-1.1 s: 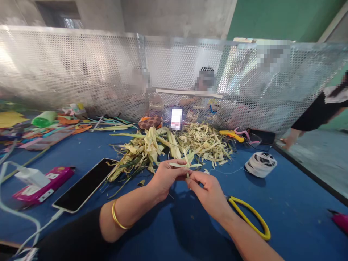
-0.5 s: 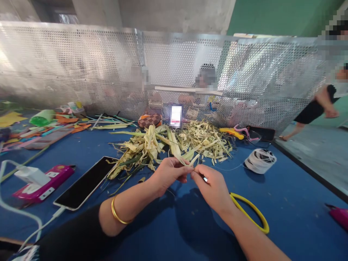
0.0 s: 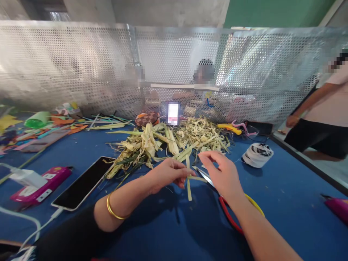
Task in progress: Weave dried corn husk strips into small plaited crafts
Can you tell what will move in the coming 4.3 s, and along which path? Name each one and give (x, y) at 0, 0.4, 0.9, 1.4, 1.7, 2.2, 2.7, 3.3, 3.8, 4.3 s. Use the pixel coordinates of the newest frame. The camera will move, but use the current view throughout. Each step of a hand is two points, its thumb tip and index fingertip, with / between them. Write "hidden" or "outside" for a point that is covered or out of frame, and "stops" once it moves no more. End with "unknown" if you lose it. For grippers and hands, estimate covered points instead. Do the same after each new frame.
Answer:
small plaited corn husk craft: (189, 178) (192, 182) (191, 169) (203, 160) (196, 160) (198, 179) (188, 214) stops
wide pale green corn husk piece: (183, 154) (183, 154) (183, 154) (183, 154) (183, 154) (183, 154) (183, 154) (181, 157) (190, 147) (205, 168)
left hand: (196, 173)/(193, 178) (201, 180)/(193, 188) (195, 160)/(192, 174) (208, 154)/(203, 163) (203, 157)/(199, 162) (195, 181)/(197, 186) (183, 175)/(192, 171) (177, 160)/(171, 159) (181, 148)/(180, 150) (206, 167)/(200, 168)
right hand: (198, 159)/(196, 164) (191, 163)/(194, 173) (204, 154)/(199, 158) (210, 149)/(210, 157) (229, 146)/(231, 144) (232, 149)/(232, 147) (212, 163)/(208, 156) (209, 163)/(208, 166) (210, 162)/(208, 156) (218, 166)/(205, 153)

